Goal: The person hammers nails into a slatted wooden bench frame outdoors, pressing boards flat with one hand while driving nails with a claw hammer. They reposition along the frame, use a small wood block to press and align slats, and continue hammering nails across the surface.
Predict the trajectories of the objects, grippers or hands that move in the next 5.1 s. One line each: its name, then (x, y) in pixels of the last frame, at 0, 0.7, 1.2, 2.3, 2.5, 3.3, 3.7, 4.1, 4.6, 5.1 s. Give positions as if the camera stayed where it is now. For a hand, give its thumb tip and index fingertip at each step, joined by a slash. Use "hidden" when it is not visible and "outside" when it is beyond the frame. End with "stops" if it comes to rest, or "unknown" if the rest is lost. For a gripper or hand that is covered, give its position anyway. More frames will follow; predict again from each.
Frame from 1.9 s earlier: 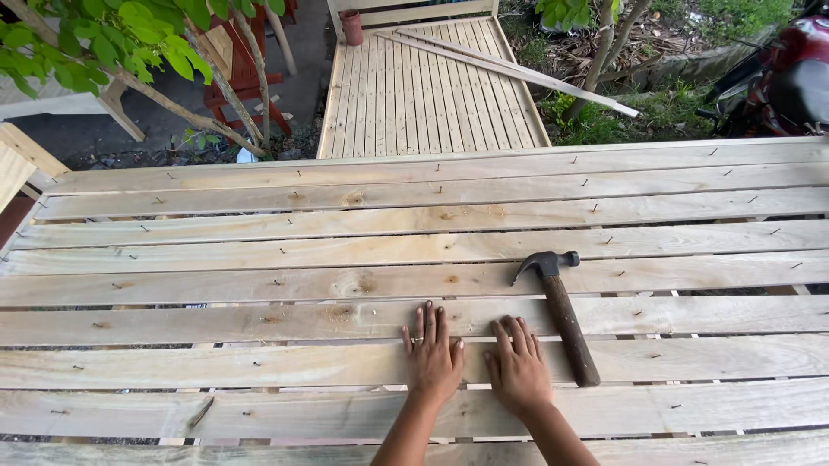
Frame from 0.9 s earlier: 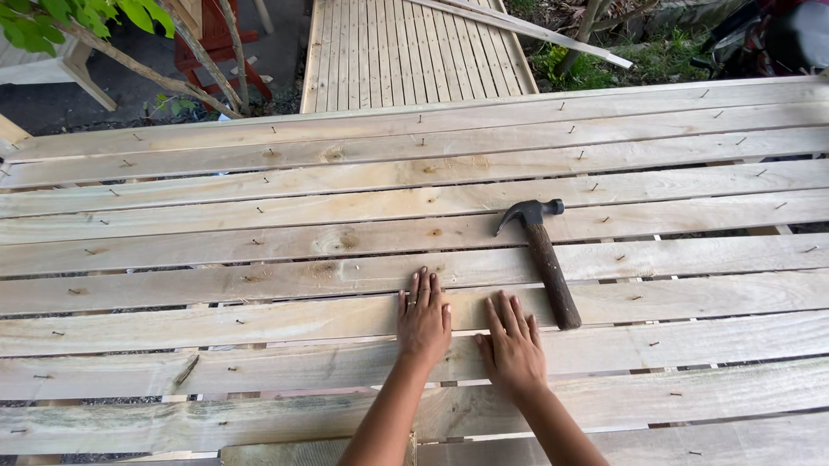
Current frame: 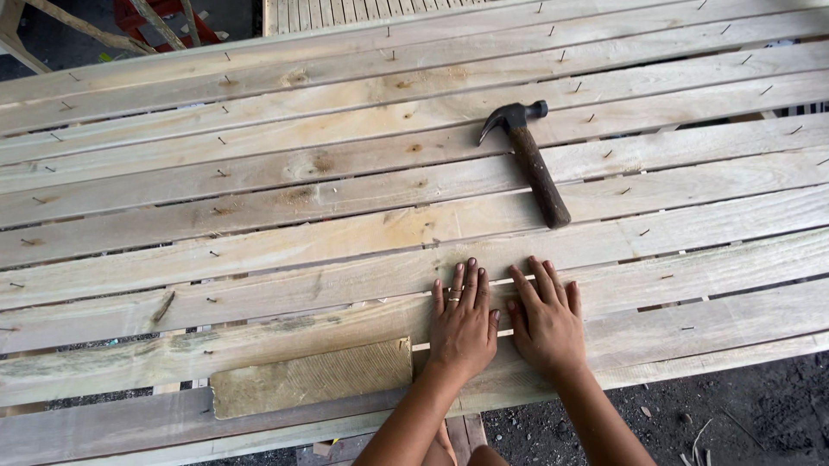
small slatted wooden stool: (460, 440) (460, 440) (460, 440) (444, 457) outside outside outside outside outside outside
left hand: (496, 310)/(479, 268) (440, 318)/(426, 326) (400, 371)/(404, 359) (425, 465)/(406, 462) outside outside outside outside outside outside/(800, 228)
right hand: (513, 303)/(516, 266) (528, 294)/(522, 264) unknown

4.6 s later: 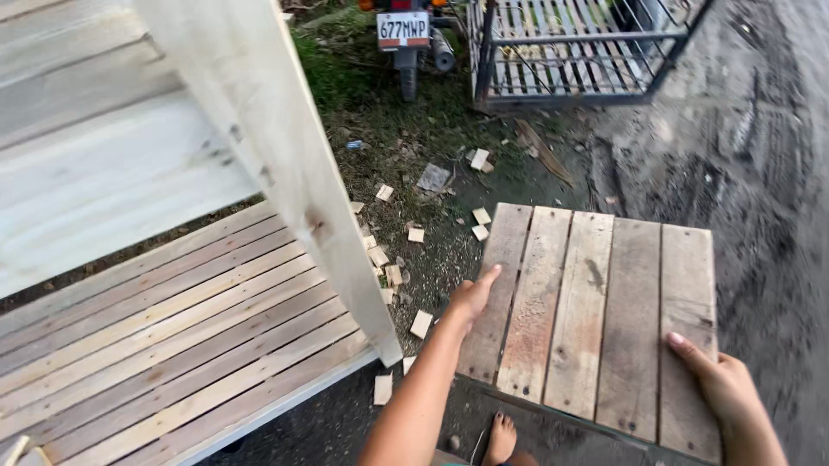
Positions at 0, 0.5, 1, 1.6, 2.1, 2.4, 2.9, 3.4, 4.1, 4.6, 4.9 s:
small slatted wooden stool: (589, 324) (475, 130) (399, 54) (271, 14) (162, 21) (79, 27) outside outside outside outside outside
left hand: (504, 260)/(483, 289) (400, 121)/(394, 160) (339, 76)/(353, 105) (226, 64)/(247, 81) (164, 69)/(176, 97) (85, 92)/(108, 122) outside/(11, 182) outside outside (23, 271)/(28, 312) (45, 268)/(49, 301)
right hand: (671, 335)/(675, 358) (526, 132)/(532, 154) (441, 61)/(451, 84) (303, 32)/(318, 48) (192, 48)/(213, 62) (108, 61)/(123, 78) outside/(12, 136) outside outside/(5, 223) outside/(30, 232) (10, 245)/(41, 233)

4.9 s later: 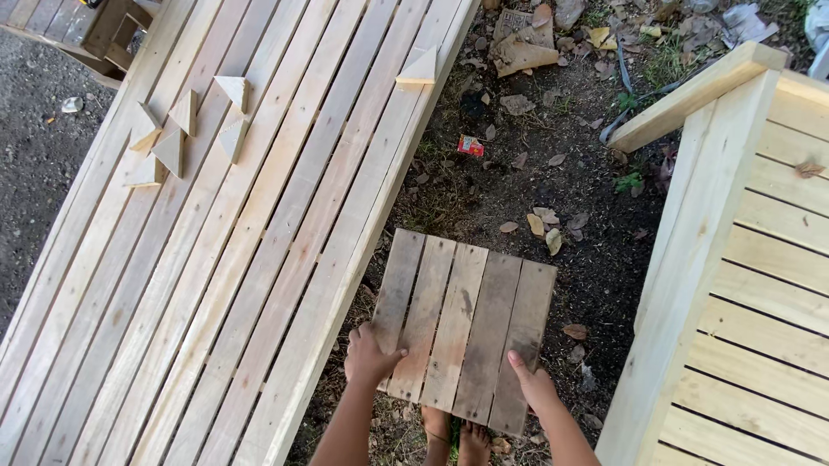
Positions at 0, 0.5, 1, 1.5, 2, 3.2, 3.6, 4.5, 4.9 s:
small slatted wooden stool: (460, 330) (52, 310) stops
left hand: (412, 348)/(366, 314) (403, 301)/(415, 302) unknown
right hand: (500, 338)/(514, 373) (511, 278)/(499, 281) unknown

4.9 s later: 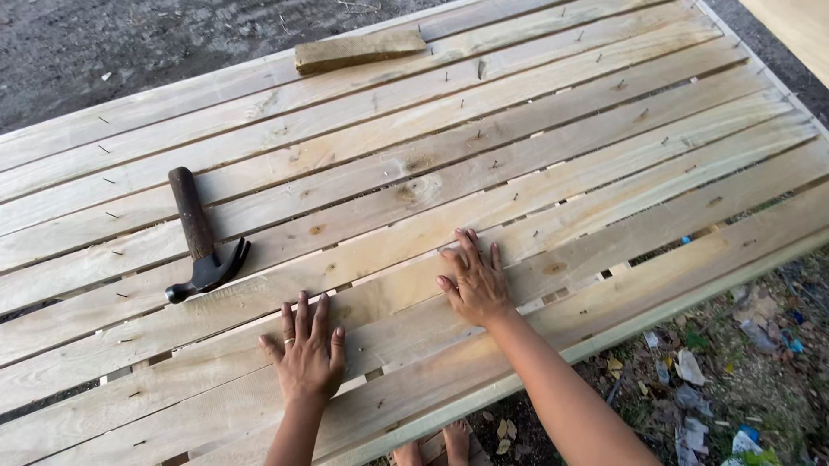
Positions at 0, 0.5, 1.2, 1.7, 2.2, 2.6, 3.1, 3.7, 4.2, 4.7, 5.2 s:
long pale wooden slat: (402, 388) (402, 388) (419, 378) (388, 366) (389, 349) (393, 354) (387, 371) (391, 381) (399, 388) (410, 400) (409, 380)
long knotted wooden slat: (376, 343) (370, 340) (390, 337) (366, 330) stops
left hand: (338, 327)/(322, 294) (324, 349)/(302, 317) (348, 372)/(333, 338) (382, 387)/(358, 346) (386, 351)/(355, 329) (392, 346)/(359, 332) (373, 368)/(362, 349) (407, 420)/(362, 361) (401, 432)/(360, 370) (449, 372)/(445, 347) (421, 338)/(422, 312)
right hand: (440, 281)/(445, 254) (444, 310)/(452, 277) (441, 337)/(450, 304) (455, 361)/(459, 308) (447, 313)/(461, 295) (453, 309)/(467, 299) (455, 329)/(459, 305) (457, 400)/(458, 319) (451, 413)/(460, 331) (447, 416)/(456, 341) (443, 358)/(446, 310)

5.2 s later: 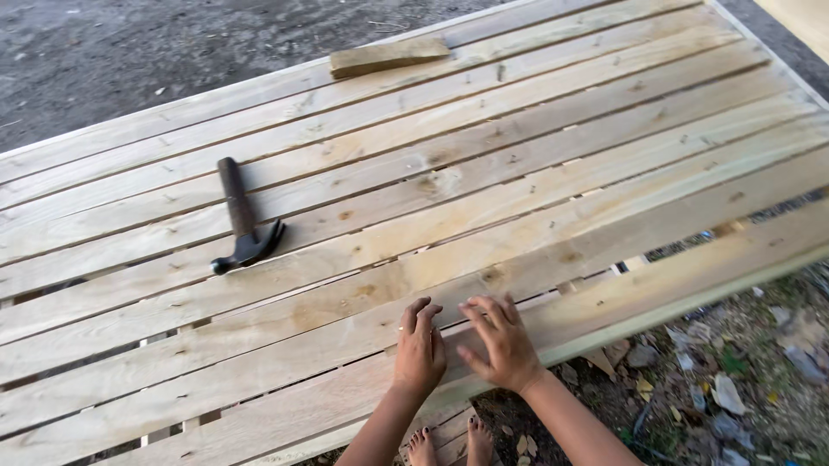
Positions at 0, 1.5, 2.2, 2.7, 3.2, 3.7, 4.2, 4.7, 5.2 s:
claw hammer with wooden handle: (241, 216) (743, 317) outside outside outside outside outside outside outside
long pale wooden slat: (421, 369) (421, 369) (594, 321) (594, 320) (599, 321) (600, 315) (712, 302) (743, 296) (741, 301)
left hand: (435, 329)/(437, 304) (679, 237)/(651, 252) (701, 335)/(693, 269) (703, 336)/(696, 273) (702, 338)/(713, 285) (704, 336)/(726, 287) (813, 266)/outside outside outside
right hand: (455, 350)/(460, 303) (700, 370)/(691, 378) outside outside outside outside outside outside outside

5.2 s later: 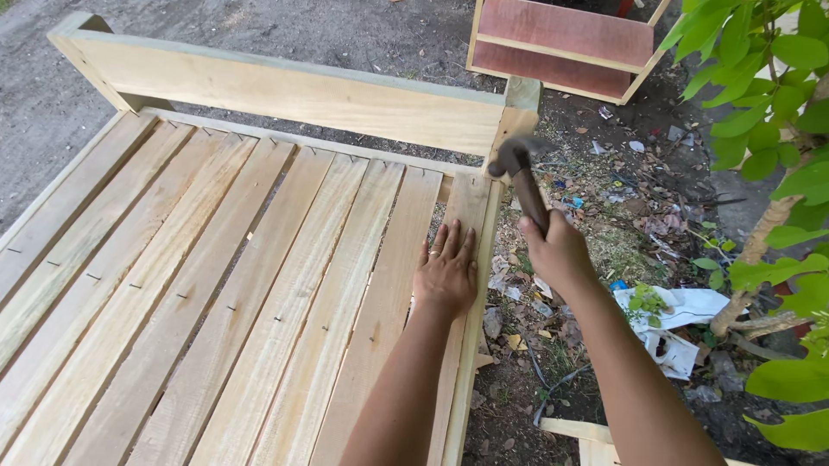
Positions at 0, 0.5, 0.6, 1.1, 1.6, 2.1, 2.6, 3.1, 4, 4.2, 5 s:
claw hammer with wooden handle: (527, 190) (517, 179) (525, 160) (518, 153) (522, 137) (537, 128) (504, 164) (505, 235) (500, 278) (499, 275) (492, 307)
long pale wooden slat: (453, 324) (451, 330) (452, 333) (449, 335) (449, 336) (449, 337) (447, 343) (450, 345) outside stops
left hand: (472, 262)/(470, 227) (472, 259)/(469, 223) (473, 259)/(470, 224) (472, 258)/(469, 223) (474, 258)/(469, 223) (472, 257)/(456, 219) (466, 255)/(446, 217) (462, 242)/(443, 208) (451, 436)/(392, 377) (450, 434)/(392, 377) (451, 429)/(398, 372)
right hand: (522, 223)/(533, 231) (520, 208)/(532, 220) (519, 207)/(533, 216) (516, 194)/(532, 201) (516, 191)/(528, 192) (522, 182)/(534, 190) (506, 197)/(517, 210) (498, 262)/(515, 272) (496, 306)/(512, 315) (496, 304)/(513, 314) (499, 360)/(515, 365)

